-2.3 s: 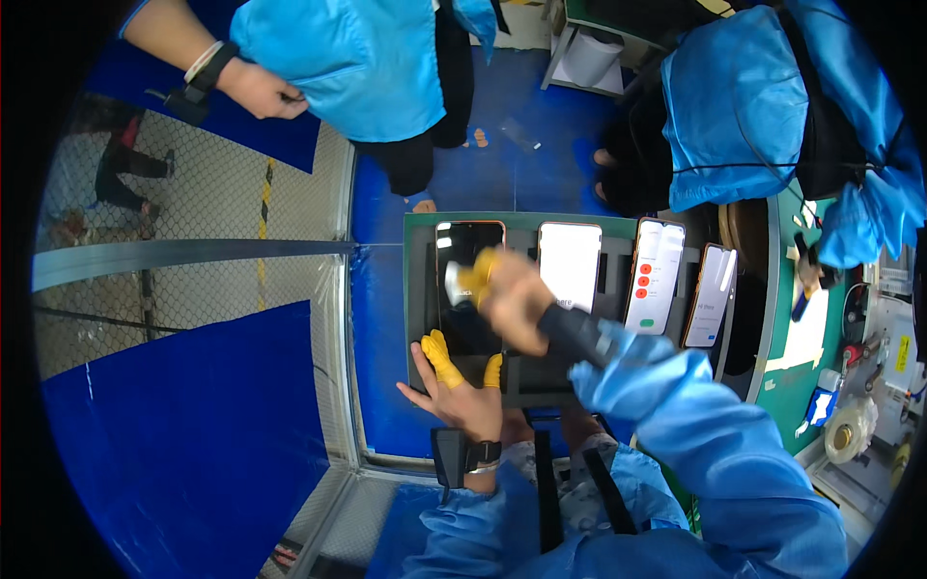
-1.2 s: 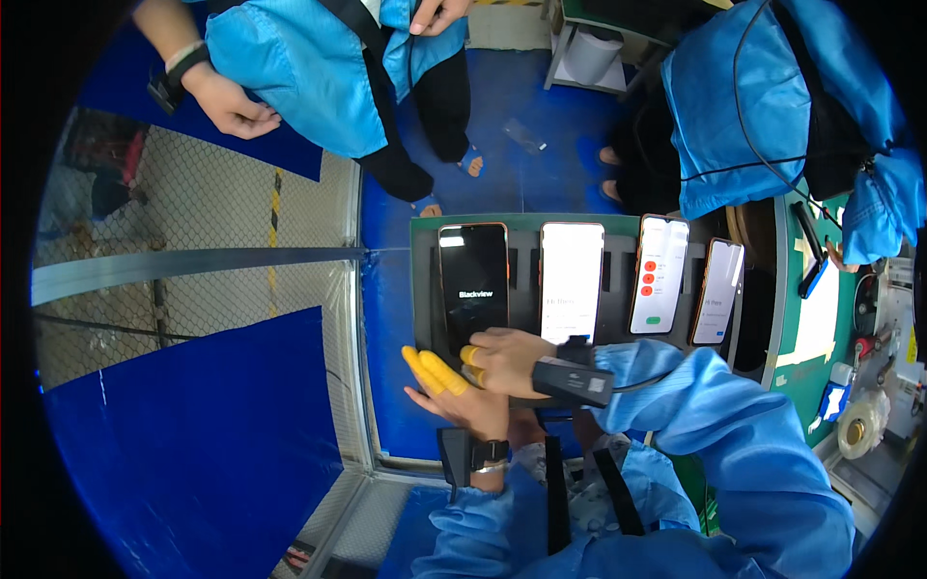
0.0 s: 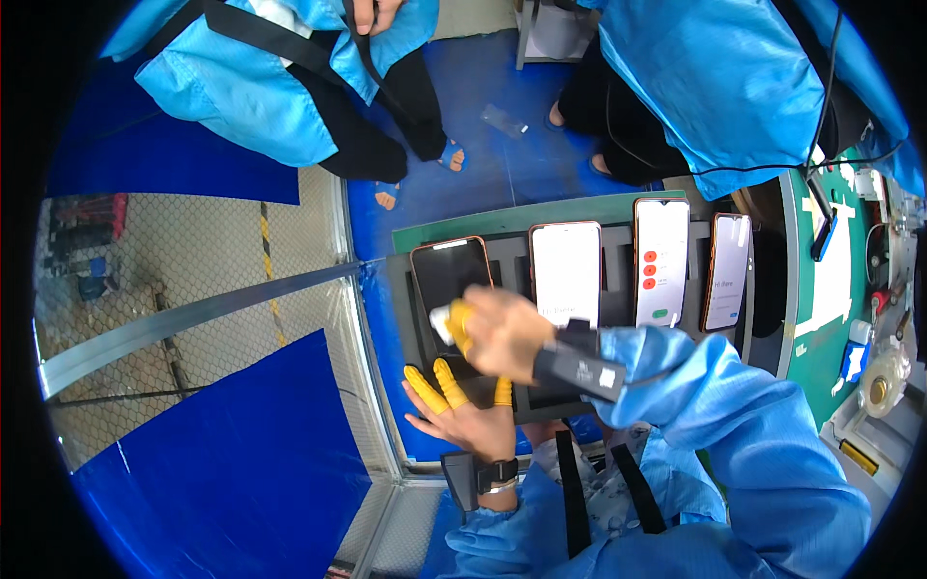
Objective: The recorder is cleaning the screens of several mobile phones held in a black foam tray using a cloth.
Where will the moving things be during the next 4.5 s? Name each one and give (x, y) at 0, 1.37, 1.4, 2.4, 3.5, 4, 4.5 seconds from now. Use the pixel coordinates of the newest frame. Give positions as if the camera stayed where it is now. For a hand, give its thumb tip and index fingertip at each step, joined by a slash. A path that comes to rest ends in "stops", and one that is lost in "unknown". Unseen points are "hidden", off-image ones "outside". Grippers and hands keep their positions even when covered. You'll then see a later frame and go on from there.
white cleaning cloth: (442, 323) (440, 305) (449, 324) (754, 347) (701, 279) (689, 313) (747, 430)
black foam tray with four lit phones: (579, 316) (579, 316) (579, 316) (579, 316) (599, 288) (608, 309) (750, 389)
left hand: (504, 376)/(439, 360) (487, 369)/(403, 373) (484, 368)/(403, 371) (432, 397)/(397, 390) (401, 348)/(399, 340) (379, 367)/(379, 332) (558, 371)/(558, 332)
right hand: (474, 346)/(464, 325) (471, 313)/(469, 298) (471, 335)/(469, 322) (753, 350)/(758, 339) (702, 289)/(699, 280) (685, 311)/(683, 303) (746, 437)/(747, 431)

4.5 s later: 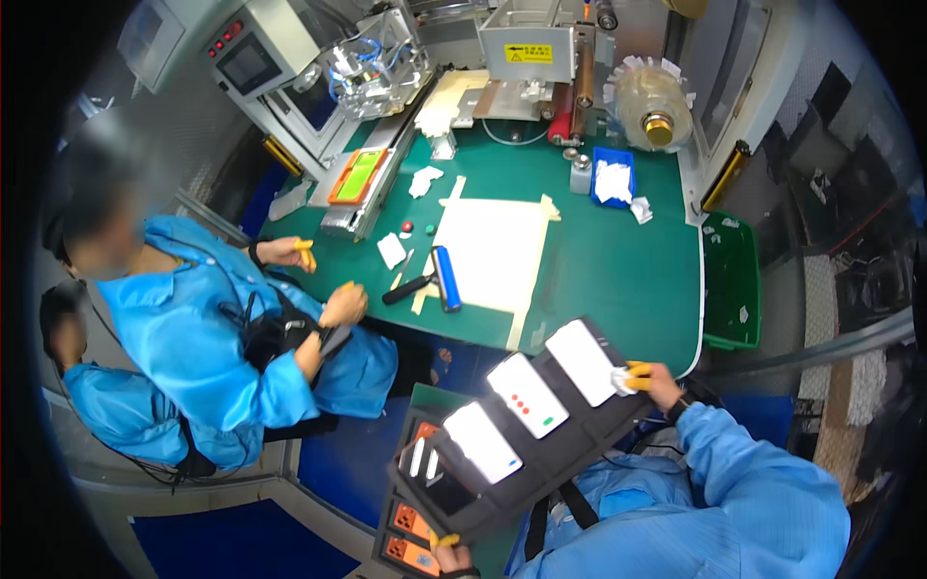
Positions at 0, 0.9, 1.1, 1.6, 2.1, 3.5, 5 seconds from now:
white cleaning cloth: (621, 381) (708, 330) (715, 328) (723, 333) (701, 330) outside (499, 331)
black foam tray with four lit phones: (519, 430) (611, 303) (610, 302) (606, 312) (590, 317) (304, 260) (304, 260)
left hand: (453, 533)/(439, 519) (560, 317)/(535, 288) (615, 307)/(587, 272) (624, 299)/(600, 258) (560, 410)/(530, 380) outside (478, 348)/(476, 325)
right hand: (626, 385)/(624, 378) (713, 335)/(713, 327) (719, 334)/(719, 327) (730, 339)/(729, 332) (703, 335)/(699, 328) outside (517, 308)/(502, 308)

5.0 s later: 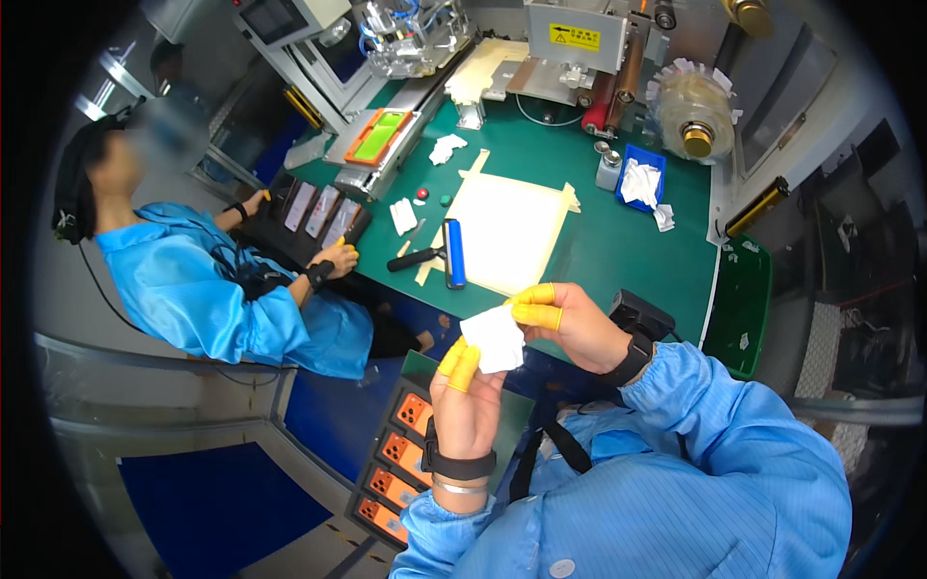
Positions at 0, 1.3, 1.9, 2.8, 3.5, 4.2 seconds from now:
white cleaning cloth: (494, 339) (498, 313) (482, 338) (496, 344) (491, 384) (444, 380)
left hand: (472, 353)/(473, 328) (482, 334)/(488, 318) (424, 357)/(444, 330) (466, 378)/(498, 356) (449, 400)/(466, 359) (380, 409)/(421, 354)
right hand: (515, 319)/(501, 315) (514, 315)/(511, 305) (533, 277)/(504, 289) (524, 378)/(506, 370) (543, 414)/(519, 411) (497, 405)/(473, 404)

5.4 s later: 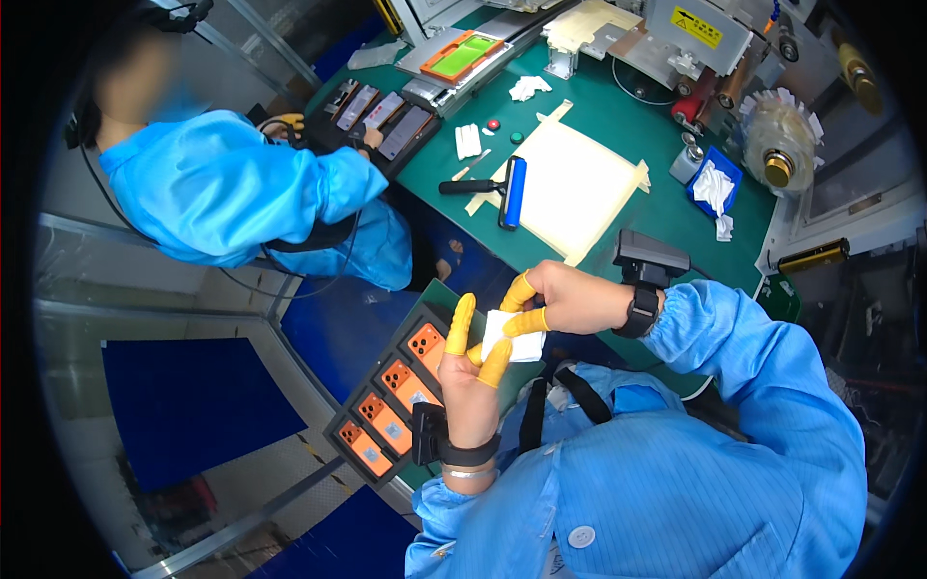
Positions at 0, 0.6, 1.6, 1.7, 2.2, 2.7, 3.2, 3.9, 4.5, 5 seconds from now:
white cleaning cloth: (514, 336) (521, 361) (454, 355) (450, 355) (445, 352) (465, 325) (454, 322) (388, 413) (389, 415) (392, 391)
orange smartphone: (408, 388) (408, 388) (408, 388) (408, 388) (399, 385) (386, 404) (393, 376) stops
clear protective film: hidden hidden hidden hidden hidden (449, 344) (439, 341) (423, 344) stops
clear protective film: hidden hidden hidden hidden hidden (386, 404) (394, 376) stops
left hand: (507, 342)/(475, 300) (509, 379)/(499, 358) (443, 395)/(410, 388) (449, 393)/(412, 384) (442, 389)/(402, 380) (398, 420)/(384, 404) (404, 390)/(390, 374) (390, 452)/(368, 448) (391, 445)/(364, 445) (361, 463)/(350, 453)
right hand: (509, 336)/(507, 321) (512, 355)/(503, 369) (465, 359)/(458, 354) (459, 361)/(453, 354) (447, 370)/(445, 346) (463, 335)/(459, 321) (453, 334)/(453, 320) (400, 432)/(391, 418) (394, 436)/(385, 408) (394, 404)/(384, 384)

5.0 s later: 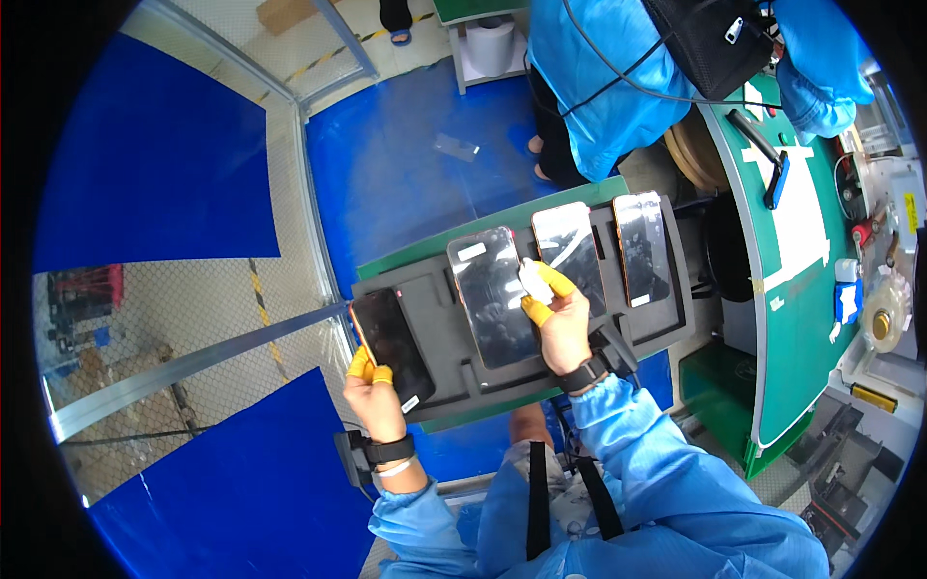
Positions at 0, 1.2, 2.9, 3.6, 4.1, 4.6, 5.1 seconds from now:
white cleaning cloth: (535, 281) (527, 349) (650, 203) (633, 353) (587, 193) (567, 263) (542, 303)
orange smartphone: (392, 352) (400, 322) stops
clear protective film: (642, 249) (642, 249) (630, 246) (597, 353) (553, 246) (556, 278) (499, 304)
clear protective film: (569, 261) (569, 261) (569, 261) (569, 261) (569, 261) (561, 275) (501, 301)
clear protective film: (392, 352) (399, 321) stops
left hand: (386, 367)/(372, 342) (511, 348)/(510, 328) (623, 331)/(620, 302) (557, 353)/(545, 334) (570, 335)/(553, 309) (560, 333)/(541, 310) (456, 361)/(416, 343)
right hand: (523, 303)/(529, 264) (525, 351)/(521, 339) (646, 222)/(652, 204) (645, 368)/(645, 356) (580, 220)/(586, 206) (580, 296)/(573, 279) (496, 268)/(499, 258)

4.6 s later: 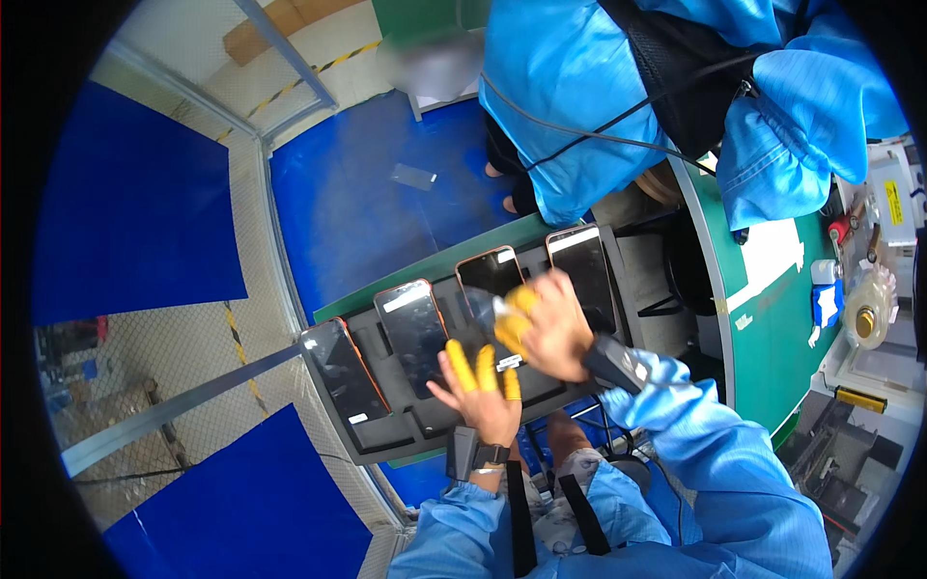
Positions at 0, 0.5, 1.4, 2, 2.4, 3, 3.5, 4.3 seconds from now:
white cleaning cloth: (500, 307) (474, 350) (425, 430) hidden hidden (453, 469) (777, 477) (803, 381)
clear protective film: (491, 321) (429, 353) (405, 409) (343, 363) (341, 365) (427, 472) (762, 456) hidden
clear protective film: (491, 321) (429, 353) (408, 408) (345, 363) (343, 364) (422, 468) (761, 456) hidden
clear protective film: (417, 339) (417, 339) (409, 408) (346, 362) (344, 364) (421, 468) (761, 456) hidden
clear protective film: (345, 372) (345, 372) (345, 372) (345, 372) (339, 370) (424, 470) (761, 456) hidden
left hand: (505, 372)/(483, 351) (400, 405)/(361, 389) (405, 410)/(356, 405) (384, 400)/(339, 392) (385, 394)/(327, 394) (376, 403)/(335, 387) (337, 361)/(283, 347) (511, 371)/(488, 334)
right hand: (515, 339)/(506, 323) (425, 318)/(427, 308) (445, 449)/(427, 442) (353, 322)/(356, 311) (366, 362)/(353, 349) (467, 488)/(468, 479) (775, 476)/(775, 474) (802, 383)/(811, 369)

